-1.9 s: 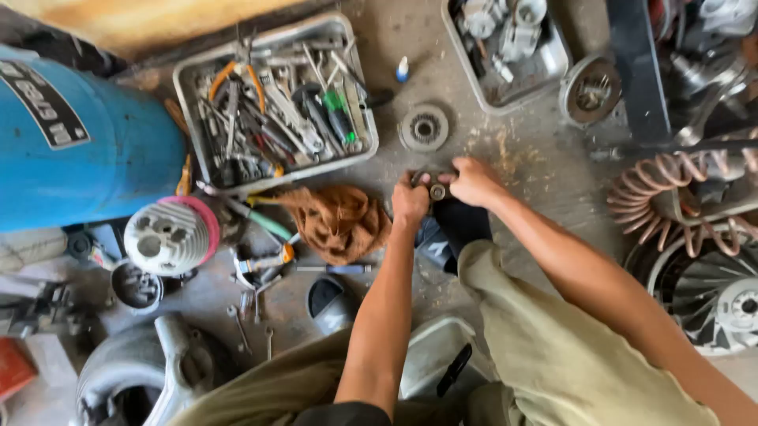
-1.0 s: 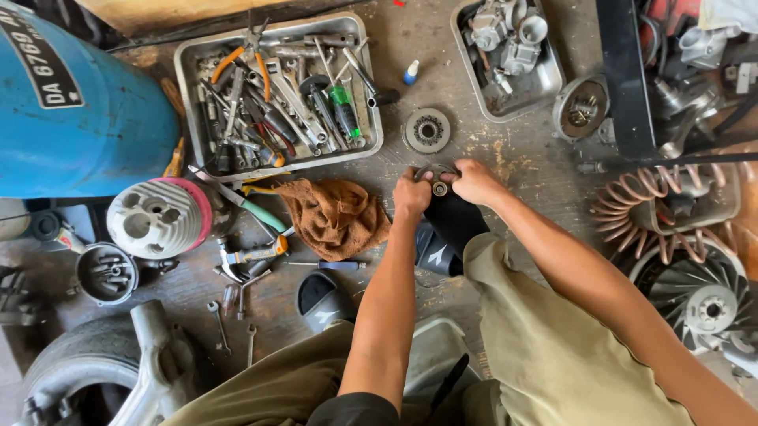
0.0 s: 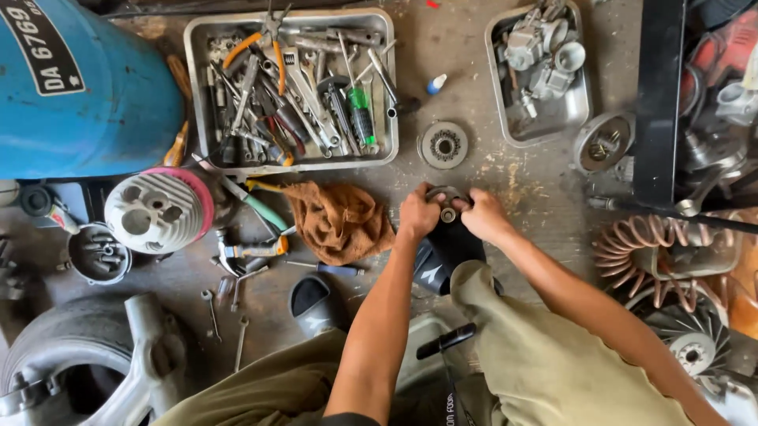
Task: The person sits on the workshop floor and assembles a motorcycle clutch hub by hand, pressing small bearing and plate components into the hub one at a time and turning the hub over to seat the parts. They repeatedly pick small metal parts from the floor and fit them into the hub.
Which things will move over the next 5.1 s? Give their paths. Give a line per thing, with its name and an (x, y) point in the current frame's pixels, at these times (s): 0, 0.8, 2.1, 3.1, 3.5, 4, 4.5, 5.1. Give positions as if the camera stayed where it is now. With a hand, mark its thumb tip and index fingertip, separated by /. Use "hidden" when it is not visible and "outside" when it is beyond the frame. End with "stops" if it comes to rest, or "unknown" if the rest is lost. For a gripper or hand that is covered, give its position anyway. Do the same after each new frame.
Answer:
right hand: (457, 204)/(465, 205) (460, 201)/(471, 204) (461, 197)/(463, 185) (462, 222)/(457, 205) (448, 217)/(462, 207) (446, 220)/(464, 207) (459, 192)/(459, 185) (463, 215)/(450, 187)

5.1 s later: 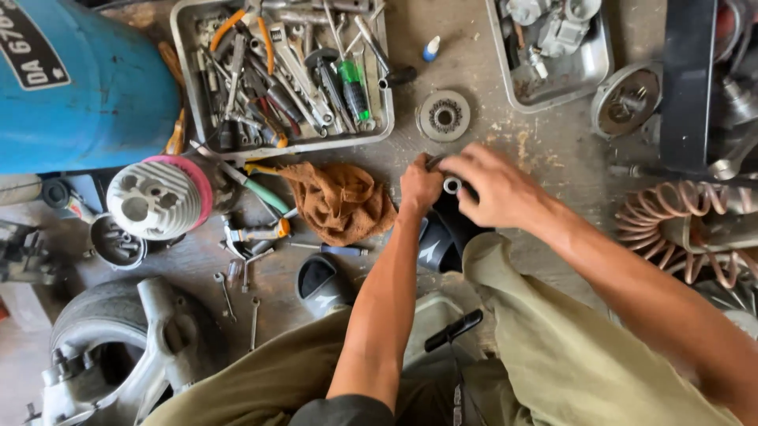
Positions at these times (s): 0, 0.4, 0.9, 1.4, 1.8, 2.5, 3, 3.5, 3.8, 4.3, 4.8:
small steel socket: (451, 186) (446, 181) (448, 182) (450, 183) (450, 183) (450, 183) (450, 183) (450, 183) (450, 183) (450, 183) (452, 169)
left hand: (440, 167)/(436, 166) (439, 164)/(430, 163) (439, 164)/(432, 166) (438, 164)/(430, 165) (439, 165)/(434, 167) (437, 165)/(431, 165) (435, 164)/(431, 162) (444, 168)/(424, 156) (471, 187)/(464, 170) (472, 189)/(444, 155) (457, 178)/(461, 157)
right hand: (459, 193)/(444, 163) (446, 191)/(457, 184) (455, 191)/(457, 184) (457, 169)/(460, 162) (458, 172)/(457, 160) (442, 168)/(453, 171) (443, 168)/(455, 167) (445, 163)/(454, 165) (450, 162)/(456, 165) (447, 160)/(454, 160) (452, 154)/(453, 156)

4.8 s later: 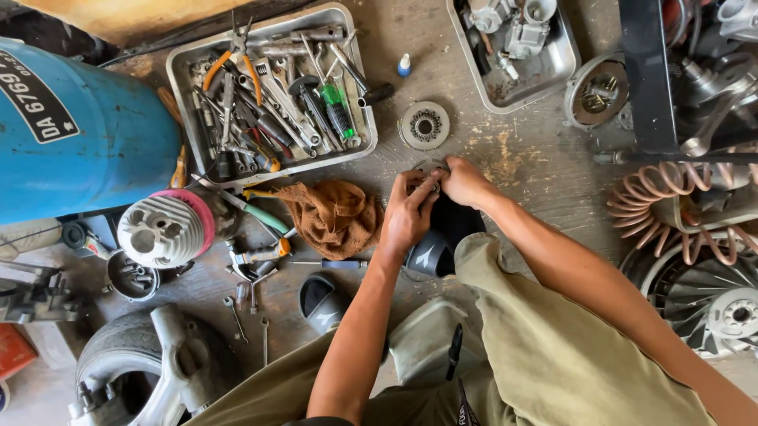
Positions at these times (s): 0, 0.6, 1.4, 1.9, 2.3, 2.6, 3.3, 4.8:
round perforated metal clutch hub: (432, 180) (428, 190) (427, 204) (429, 205) (430, 203) (430, 203) (430, 203) (432, 196)
small steel socket: (435, 186) hidden hidden hidden hidden (419, 168) (461, 161) (458, 183)
left hand: (438, 194)/(440, 173) (370, 187)/(369, 173) (416, 191)/(405, 186) (416, 190)/(405, 185) (376, 183)/(379, 170) (412, 169)/(397, 139) (376, 159)/(386, 159) (416, 169)/(409, 179)
right hand: (437, 171)/(438, 173) (432, 175)/(439, 174) (428, 188)/(439, 188) (431, 189)/(443, 178) (452, 158)/(458, 150) (427, 197)/(418, 156) (457, 176)/(458, 152) (431, 189)/(452, 185)

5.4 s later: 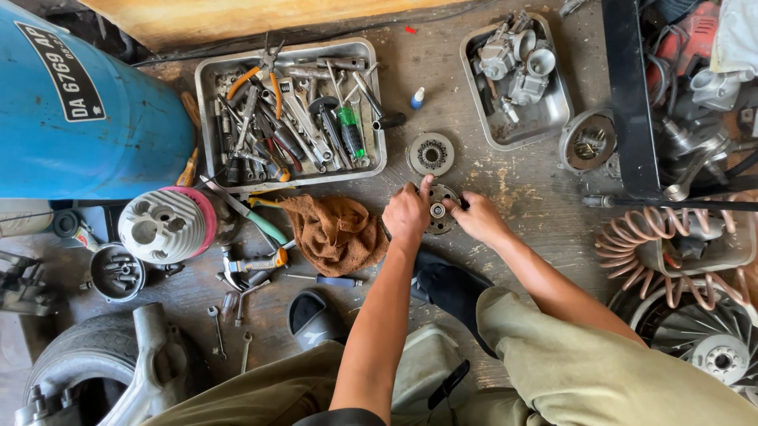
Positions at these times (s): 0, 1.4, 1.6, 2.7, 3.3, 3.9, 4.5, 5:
left hand: (430, 177)/(417, 198) (432, 173)/(418, 194) (425, 189)/(417, 194) (431, 196)/(429, 192) stops
right hand: (438, 202)/(452, 205) (444, 197)/(453, 202) (444, 197)/(453, 202) (445, 201)/(455, 206) (447, 203)/(460, 196) (448, 204)/(465, 193) (445, 208)/(460, 196) (440, 212)/(458, 198)

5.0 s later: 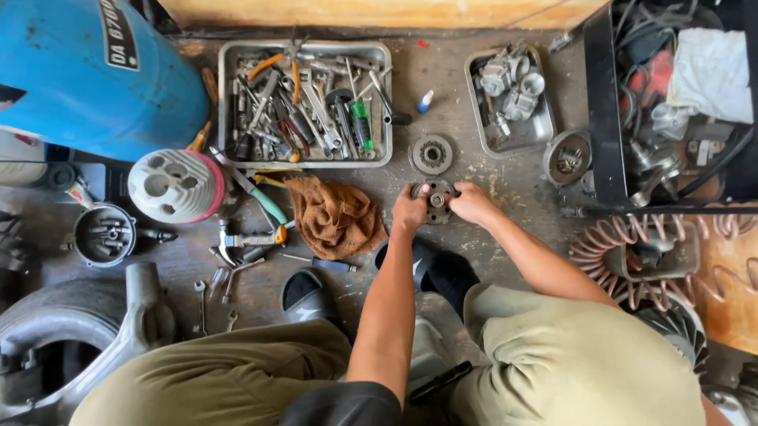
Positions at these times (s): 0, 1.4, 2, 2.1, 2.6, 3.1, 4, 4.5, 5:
left hand: (426, 187)/(421, 186) (426, 181)/(420, 185) (439, 165)/(423, 182) (439, 166)/(425, 184) (434, 190)/(427, 185) (446, 195)/(438, 194) (447, 199)/(439, 200) stops
right hand: (435, 196)/(450, 188) (440, 206)/(447, 200) (432, 199)/(448, 200) (431, 196)/(447, 193) (436, 199)/(448, 188) (438, 201)/(450, 191) (442, 204)/(453, 207) (450, 204)/(457, 208) (453, 202)/(458, 202)

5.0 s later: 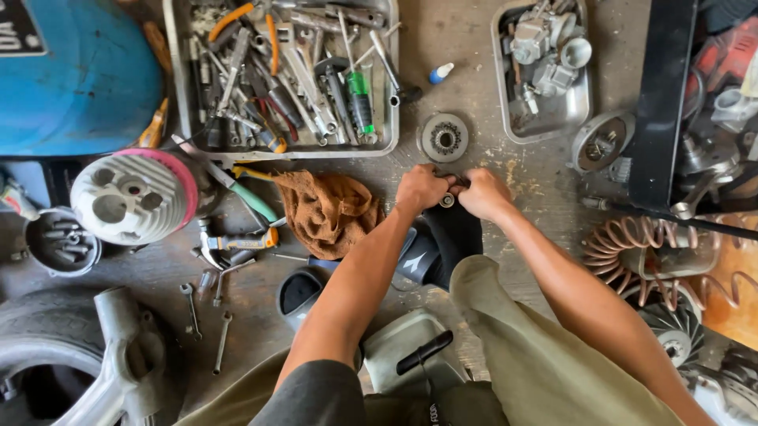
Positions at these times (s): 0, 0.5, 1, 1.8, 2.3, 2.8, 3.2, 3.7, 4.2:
small steel socket: hidden hidden hidden hidden (461, 200) (469, 187) hidden hidden hidden
right hand: (458, 191)/(462, 186) (457, 193)/(463, 188) (457, 195)/(463, 188) (481, 192)/(469, 170) (451, 209)/(459, 191) (451, 192)/(463, 190) (453, 190)/(458, 184) (453, 198)/(460, 191) (450, 195)/(457, 193)

